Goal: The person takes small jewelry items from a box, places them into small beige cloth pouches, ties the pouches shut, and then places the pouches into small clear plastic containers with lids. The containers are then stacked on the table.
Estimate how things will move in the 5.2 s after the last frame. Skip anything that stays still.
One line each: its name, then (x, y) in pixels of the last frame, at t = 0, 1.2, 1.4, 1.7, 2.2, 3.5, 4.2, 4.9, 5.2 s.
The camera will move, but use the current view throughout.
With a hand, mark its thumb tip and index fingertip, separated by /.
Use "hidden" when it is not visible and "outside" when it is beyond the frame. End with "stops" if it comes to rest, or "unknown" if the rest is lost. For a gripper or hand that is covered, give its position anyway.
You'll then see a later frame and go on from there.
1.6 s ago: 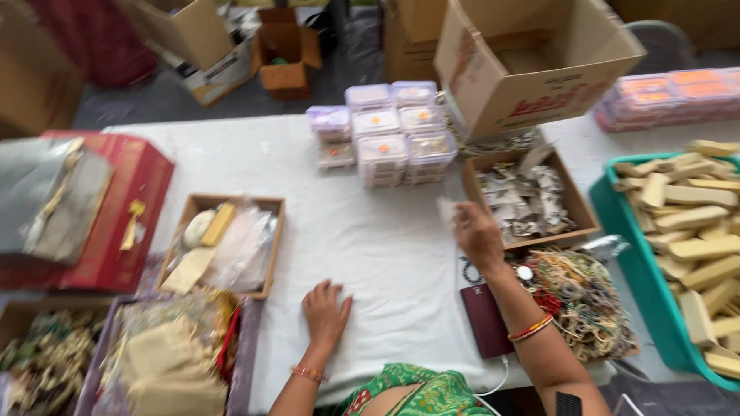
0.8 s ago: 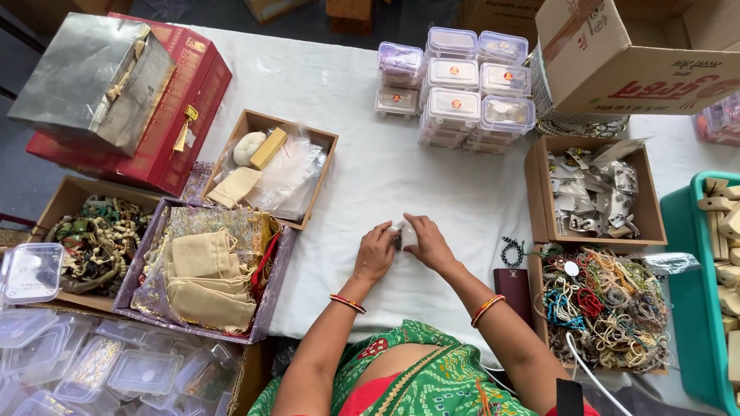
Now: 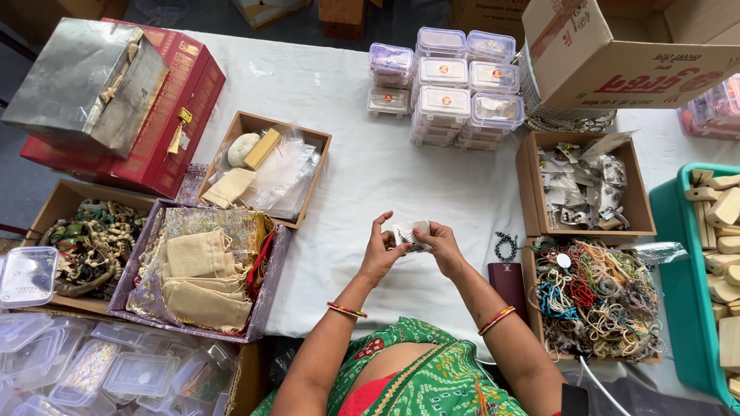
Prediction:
small clear jewelry packet with dark beads: (409, 235) (372, 217) (372, 217) (372, 217) (372, 217) (409, 228) (427, 223) (440, 219) (440, 219)
small beige cloth pouch: (197, 253) (197, 253) (197, 253) (197, 253) (197, 253) (197, 253) (197, 253) (240, 208) (387, 226)
clear packet of metal jewelry: hidden hidden (576, 155) (588, 166) (586, 164) hidden hidden hidden hidden
left hand: (408, 246)/(391, 213) (380, 250)/(369, 218) (378, 250)/(367, 219) (376, 250)/(365, 219) (377, 249)/(367, 218) (402, 244)/(401, 232) (326, 233)/(308, 212) (253, 224)/(254, 223) (386, 237)/(385, 236)
right hand: (415, 229)/(410, 230) (542, 189)/(538, 157) (559, 196)/(550, 175) (590, 186)/(599, 153) (560, 188)/(562, 184) (426, 229)/(421, 232) (432, 224)/(430, 224) (445, 227)/(439, 222) (445, 224)/(439, 224)

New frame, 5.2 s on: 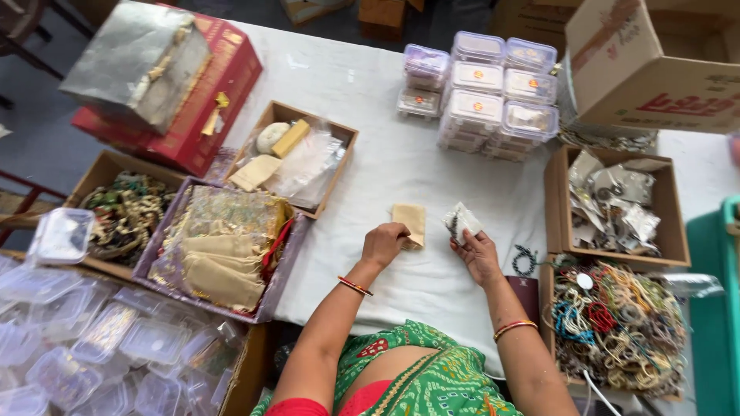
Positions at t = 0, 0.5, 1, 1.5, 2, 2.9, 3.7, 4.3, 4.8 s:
small clear jewelry packet with dark beads: (462, 223) (427, 256) (429, 252) (436, 247) (438, 249) (440, 251) (433, 253) (441, 241) (441, 245)
small beige cloth pouch: (408, 223) (411, 216) (409, 215) (410, 213) (418, 216) (420, 220) (415, 222) (423, 212) (425, 213)
left hand: (405, 234)/(405, 232) (406, 244)/(412, 233) (404, 248)/(415, 235) (413, 239)/(412, 234) (415, 243)/(423, 235) (418, 247)/(427, 236) (420, 222)/(391, 207) (439, 228)/(400, 200) (434, 222)/(395, 194)
right hand: (466, 228)/(461, 227) (431, 258)/(431, 254) (427, 254)/(430, 252) (439, 248)/(442, 250) (440, 249)/(445, 254) (440, 254)/(445, 255) (427, 252)/(432, 251) (434, 241)/(440, 240) (433, 242)/(438, 240)

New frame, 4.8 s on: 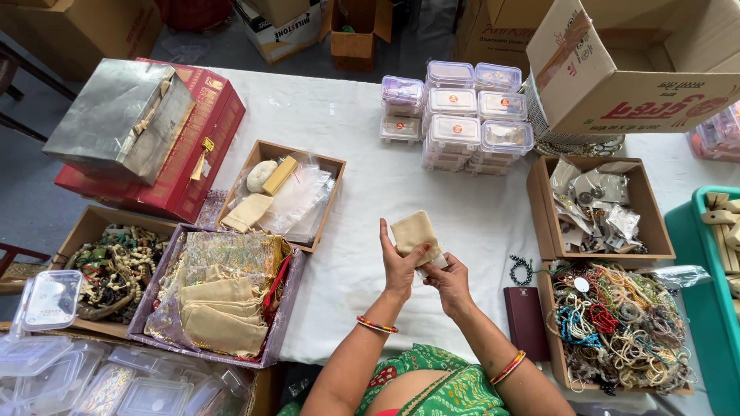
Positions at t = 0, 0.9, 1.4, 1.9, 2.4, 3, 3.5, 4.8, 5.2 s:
small clear jewelry packet with dark beads: (432, 265) (423, 263) (420, 265) (415, 265) (426, 257) hidden hidden hidden hidden
small beige cloth pouch: (414, 236) (413, 237) (417, 240) (416, 235) (428, 244) (410, 240) (416, 236) (400, 242) (394, 244)
left hand: (424, 243)/(382, 221) (415, 250)/(401, 225) (431, 275)/(423, 236) (409, 256)/(411, 241) (417, 264)/(414, 244) (409, 268)/(400, 246) (404, 259)/(403, 254) (404, 266)/(404, 260) (402, 271)/(403, 263)
right hand: (425, 263)/(429, 260) (429, 263)/(439, 254) (429, 262)/(433, 242) (422, 275)/(424, 238) (431, 256)/(437, 243) (420, 271)/(420, 250) (416, 259)/(421, 251) (417, 270)/(414, 265) (417, 267)/(410, 253)

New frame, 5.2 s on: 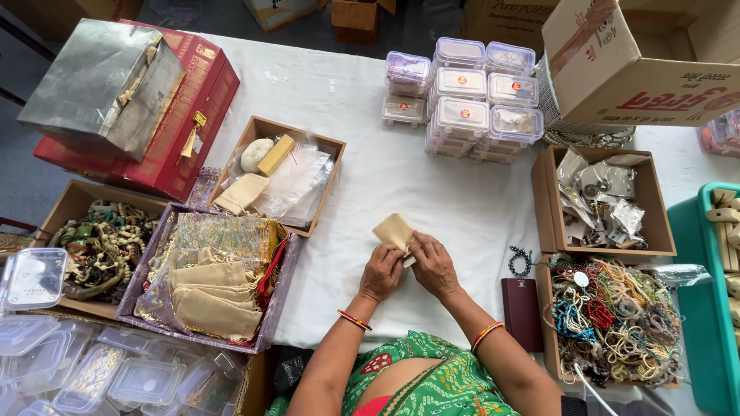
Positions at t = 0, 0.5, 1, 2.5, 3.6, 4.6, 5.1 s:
small beige cloth pouch: (394, 232) (409, 226) (419, 228) (406, 229) (410, 233) (416, 237) (449, 215)
left hand: (401, 260)/(403, 252) (411, 259)/(407, 246) (411, 252)/(405, 232) (411, 252)/(408, 241) (409, 257)/(394, 227) (403, 252)/(405, 234) (408, 231)/(396, 214)
right hand: (417, 257)/(410, 242) (423, 255)/(427, 239) (433, 250)/(434, 236) (421, 259)/(418, 256) (419, 250)/(418, 249) (419, 257)/(418, 248) (461, 240)/(460, 235)

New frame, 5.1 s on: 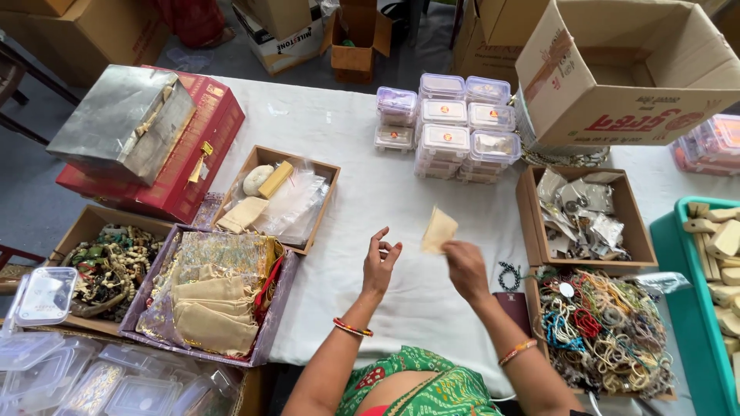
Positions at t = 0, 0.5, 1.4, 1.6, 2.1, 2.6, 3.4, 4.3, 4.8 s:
small beige cloth pouch: (438, 231) (418, 262) (423, 284) (422, 281) (417, 284) (419, 284) (417, 290) (417, 284) (419, 264)
left hand: (399, 247)/(389, 232) (410, 249)/(411, 252) (429, 263)/(434, 260) (427, 275)/(433, 255) (417, 270)/(423, 245) (410, 270)/(406, 262) (410, 280)/(410, 278) (413, 289)/(400, 276) (417, 296)/(419, 281)
right hand: (451, 255)/(449, 250) (430, 251)/(427, 248) (435, 275)/(432, 273) (437, 272)/(435, 267) (420, 270)/(417, 264) (425, 274)/(435, 262) (431, 290)/(421, 278) (424, 293)/(424, 284) (424, 266)/(418, 263)

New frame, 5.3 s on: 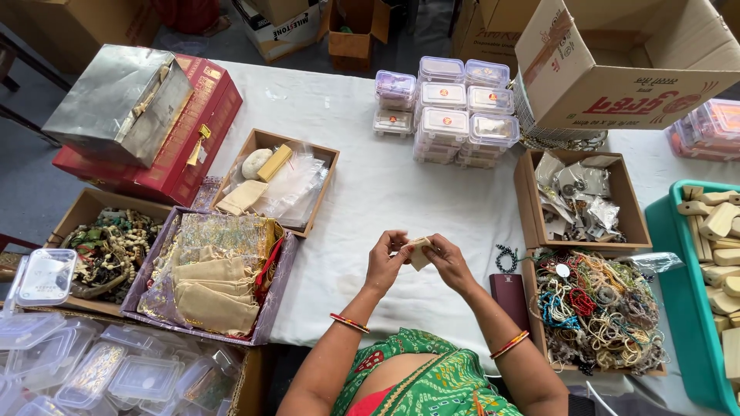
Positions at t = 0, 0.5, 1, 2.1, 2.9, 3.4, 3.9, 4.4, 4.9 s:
small beige cloth pouch: (419, 253) (414, 246) (412, 246) (412, 246) (404, 260) (400, 262) (410, 253) stops
clear plastic container with lid: hidden hidden hidden hidden hidden hidden hidden (136, 378) (218, 279)
left hand: (412, 244)/(410, 240) (400, 234)/(400, 243) (397, 237)/(396, 238) (404, 259)/(405, 235) (395, 269)/(401, 249) (380, 268)/(387, 248) (167, 364)/(105, 386) (159, 365)/(94, 392) (221, 297)/(184, 279)
right hand: (422, 250)/(418, 246) (426, 240)/(424, 229) (414, 252)/(423, 227) (423, 256)/(419, 241) (410, 260)/(406, 241) (409, 257)/(404, 251) (420, 251)/(414, 245) stops

